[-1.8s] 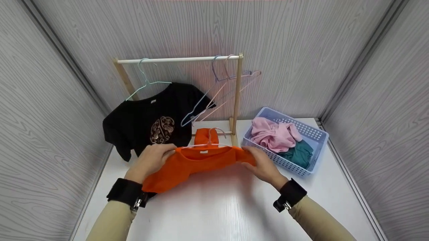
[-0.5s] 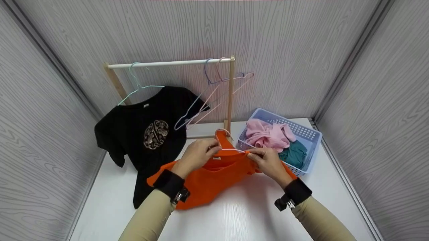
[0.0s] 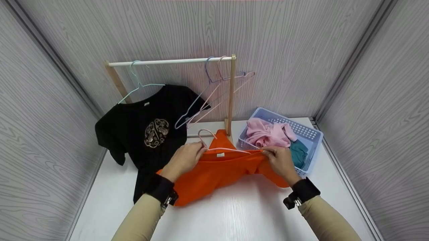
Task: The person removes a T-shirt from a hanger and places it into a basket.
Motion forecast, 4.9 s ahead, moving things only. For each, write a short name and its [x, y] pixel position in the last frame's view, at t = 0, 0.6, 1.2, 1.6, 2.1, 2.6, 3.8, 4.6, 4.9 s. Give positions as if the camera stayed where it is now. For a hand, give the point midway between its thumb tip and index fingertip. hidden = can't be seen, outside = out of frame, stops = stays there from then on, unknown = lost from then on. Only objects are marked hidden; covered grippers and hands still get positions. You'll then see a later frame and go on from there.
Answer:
orange T-shirt: [216, 171] [220, 170] [213, 182] [214, 179] [214, 183] [210, 186] stops
pink wire hanger: [210, 149] [208, 148] [219, 147] [221, 145] [221, 137] [187, 146] [193, 89] [203, 94] [202, 94]
left hand: [202, 147] [197, 146] [218, 140] [223, 136] [222, 131] [183, 141] [183, 74] [194, 81] [185, 87]
right hand: [259, 147] [259, 150] [224, 166] [210, 182] [209, 196] [233, 183] [253, 180] [255, 186] [252, 186]

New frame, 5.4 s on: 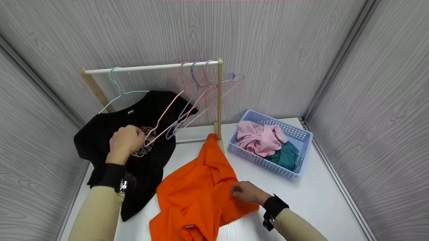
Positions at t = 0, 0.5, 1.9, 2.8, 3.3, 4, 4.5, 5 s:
orange T-shirt: [201, 192] [199, 190] [226, 183] [271, 131] [271, 137] [272, 138] stops
left hand: [136, 134] [154, 179] [170, 186] [169, 192] [170, 194] [171, 191] [155, 173] [125, 146]
right hand: [229, 190] [192, 205] [235, 168] [285, 111] [272, 147] [279, 146] [254, 165] [244, 184]

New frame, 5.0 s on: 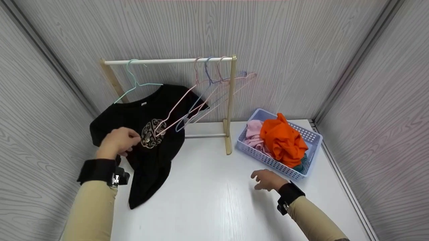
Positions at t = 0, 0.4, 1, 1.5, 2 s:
left hand: [138, 135] [109, 111] [110, 108] [128, 107] unknown
right hand: [250, 181] [253, 184] [257, 186] [255, 188] unknown

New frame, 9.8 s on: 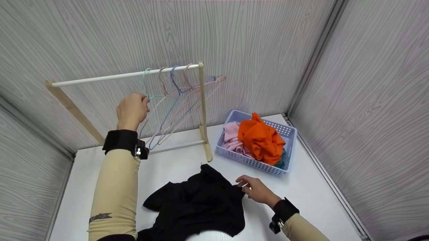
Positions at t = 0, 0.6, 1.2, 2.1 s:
black T-shirt with gold emblem: [198, 206] [194, 207] [186, 208] hidden
left hand: [144, 98] [121, 123] [113, 189] unknown
right hand: [236, 182] [220, 184] [189, 208] unknown

